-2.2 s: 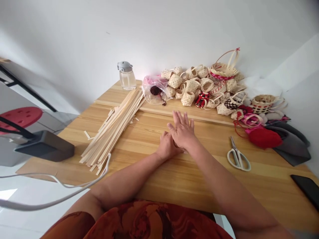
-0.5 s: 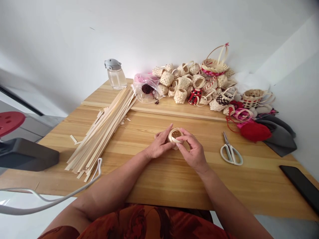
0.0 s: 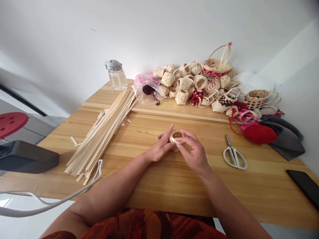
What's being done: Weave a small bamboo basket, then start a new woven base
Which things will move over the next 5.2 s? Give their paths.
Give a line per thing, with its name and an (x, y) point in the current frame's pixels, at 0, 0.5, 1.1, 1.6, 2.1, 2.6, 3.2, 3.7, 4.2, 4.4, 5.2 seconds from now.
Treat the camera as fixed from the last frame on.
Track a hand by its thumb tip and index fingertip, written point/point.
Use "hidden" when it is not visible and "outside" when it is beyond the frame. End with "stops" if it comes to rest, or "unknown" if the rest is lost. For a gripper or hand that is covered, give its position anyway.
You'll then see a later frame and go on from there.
small woven bamboo basket: (176, 138) (178, 138) (177, 137) (177, 138) (177, 140) (179, 141) (180, 143) (178, 143) (179, 144) (183, 147) (181, 145)
left hand: (175, 142)/(174, 125) (177, 144)/(176, 127) (175, 143)/(172, 125) (176, 146)/(174, 125) (178, 147)/(176, 127) (180, 153)/(177, 132) (182, 156)/(180, 133) (181, 153)/(179, 130) (183, 158)/(179, 132) (182, 156)/(181, 139) (180, 156)/(177, 139)
right hand: (179, 144)/(176, 140) (180, 145)/(176, 142) (179, 144)/(172, 140) (180, 145)/(174, 141) (181, 146)/(175, 140) (192, 136)/(191, 134) (184, 132)/(178, 132) (179, 129)/(178, 130) (190, 124)/(184, 127) (185, 124)/(188, 110) (164, 133)/(170, 116)

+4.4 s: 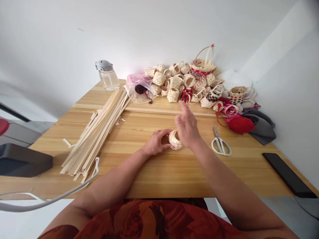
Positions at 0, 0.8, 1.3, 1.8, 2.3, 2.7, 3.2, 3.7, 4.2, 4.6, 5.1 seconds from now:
small woven bamboo basket: (175, 139) (173, 138) (172, 137) (172, 136) (172, 136) (171, 134) (171, 132) (173, 133) (165, 124) (164, 123) (175, 126)
left hand: (174, 148)/(173, 133) (173, 148)/(170, 133) (175, 147)/(170, 128) (158, 126)/(161, 122) (165, 131)/(164, 123) (174, 145)/(169, 124) (172, 143)/(167, 123) (176, 148)/(166, 126) (160, 126)/(164, 125) (155, 122)/(167, 124) (157, 125)/(156, 120)
right hand: (174, 118)/(177, 106) (157, 128)/(162, 112) (180, 118)/(174, 113) (196, 128)/(186, 131) (188, 130)/(183, 133) (183, 132)/(180, 132) (184, 133)/(179, 135) (186, 136)/(180, 130) (183, 135)/(178, 132) (177, 137)/(180, 126) (172, 134)/(181, 116)

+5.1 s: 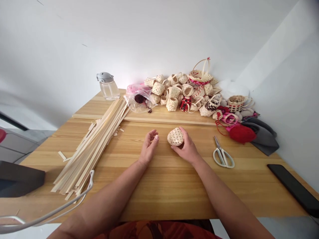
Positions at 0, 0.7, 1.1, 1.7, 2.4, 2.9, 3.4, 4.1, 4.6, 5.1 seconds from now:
small woven bamboo basket: (175, 137) (177, 137) (177, 137) (174, 136) (174, 135) (180, 134) (166, 141) (171, 140) (170, 133) (171, 135)
left hand: (157, 136)/(156, 130) (160, 138)/(161, 133) (159, 137)/(161, 133) (161, 137)/(161, 134) (160, 136)/(161, 134) (171, 150)/(159, 128) (173, 151)/(164, 132) (171, 149)/(165, 133) (166, 142)/(166, 139) (172, 174)/(172, 148)
right hand: (173, 145)/(181, 126) (173, 148)/(187, 128) (173, 146)/(187, 126) (172, 140)/(173, 127) (169, 138)/(171, 125) (188, 123)/(175, 128) (185, 133)/(179, 138) (171, 143)/(175, 133) (171, 140)/(180, 127) (168, 138)/(155, 139)

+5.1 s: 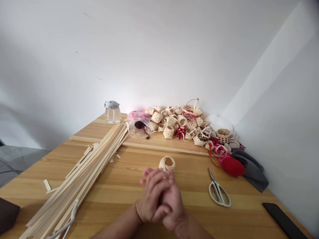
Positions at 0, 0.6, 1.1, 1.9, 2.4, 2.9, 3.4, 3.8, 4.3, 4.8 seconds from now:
small woven bamboo basket: (167, 164) (167, 164) (167, 161) (158, 133) (160, 132) stops
handful of bamboo strips: hidden hidden hidden hidden hidden hidden hidden hidden (84, 167) (75, 161)
left hand: (168, 212)/(169, 181) (153, 166)/(152, 161) (155, 167)/(154, 162) (155, 170)/(155, 164) (157, 169)/(156, 164) (153, 164)/(158, 168) (95, 166)/(95, 160) (88, 168)/(83, 165) (84, 165)/(79, 162) (84, 158)/(81, 163)
right hand: (165, 169)/(153, 171) (166, 175)/(176, 161) (166, 164)/(173, 154) (156, 135)/(165, 128) (156, 136)/(166, 129) (167, 188)/(171, 191) (169, 188)/(172, 192) stops

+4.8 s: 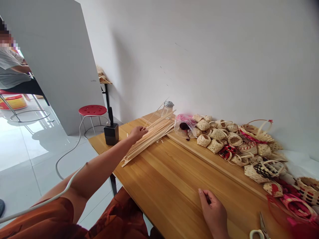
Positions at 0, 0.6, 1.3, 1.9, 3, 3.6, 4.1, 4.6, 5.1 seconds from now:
handful of bamboo strips: (145, 129) (190, 176) (199, 192) (194, 181) (191, 176) (192, 175) (190, 174) stops
single bamboo strip: hidden hidden (217, 204) (212, 190) (206, 183) (208, 183) (211, 196) (204, 197) (204, 198)
left hand: (149, 130)/(146, 133) (194, 183)/(188, 182) (213, 199)/(206, 200) (204, 185)/(198, 187) (203, 186)/(198, 181) (202, 177)/(200, 179) (200, 176)/(196, 173) (199, 179)/(195, 175) (197, 179)/(194, 175)
right hand: (201, 189)/(200, 197) (208, 188)/(201, 183) (208, 188)/(204, 193) (207, 187)/(205, 191) (200, 189)/(197, 193) (203, 189)/(201, 193) (206, 189)/(208, 198) (202, 188)/(204, 197) (201, 188)/(203, 194)

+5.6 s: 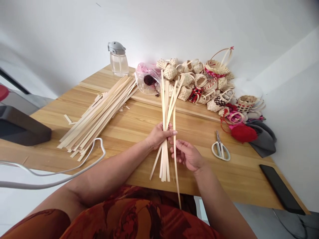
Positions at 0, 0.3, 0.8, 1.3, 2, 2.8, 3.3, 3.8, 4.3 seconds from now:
single bamboo strip: (175, 147) (176, 151) (180, 141) (176, 155) stops
left hand: (179, 133)/(171, 126) (178, 131)/(173, 126) (177, 131)/(177, 123) (177, 130)/(172, 130) (177, 128)/(172, 132) (177, 128)/(178, 125) (178, 129)/(177, 128) (177, 127)/(176, 129) (176, 125)/(173, 128)
right hand: (176, 141)/(173, 144) (174, 141)/(174, 144) (179, 135)/(181, 137) (176, 135)/(177, 137) (170, 139)/(172, 144) (172, 146)/(171, 145) (171, 145)/(174, 148) (172, 145)/(173, 149) (171, 148)/(173, 151)

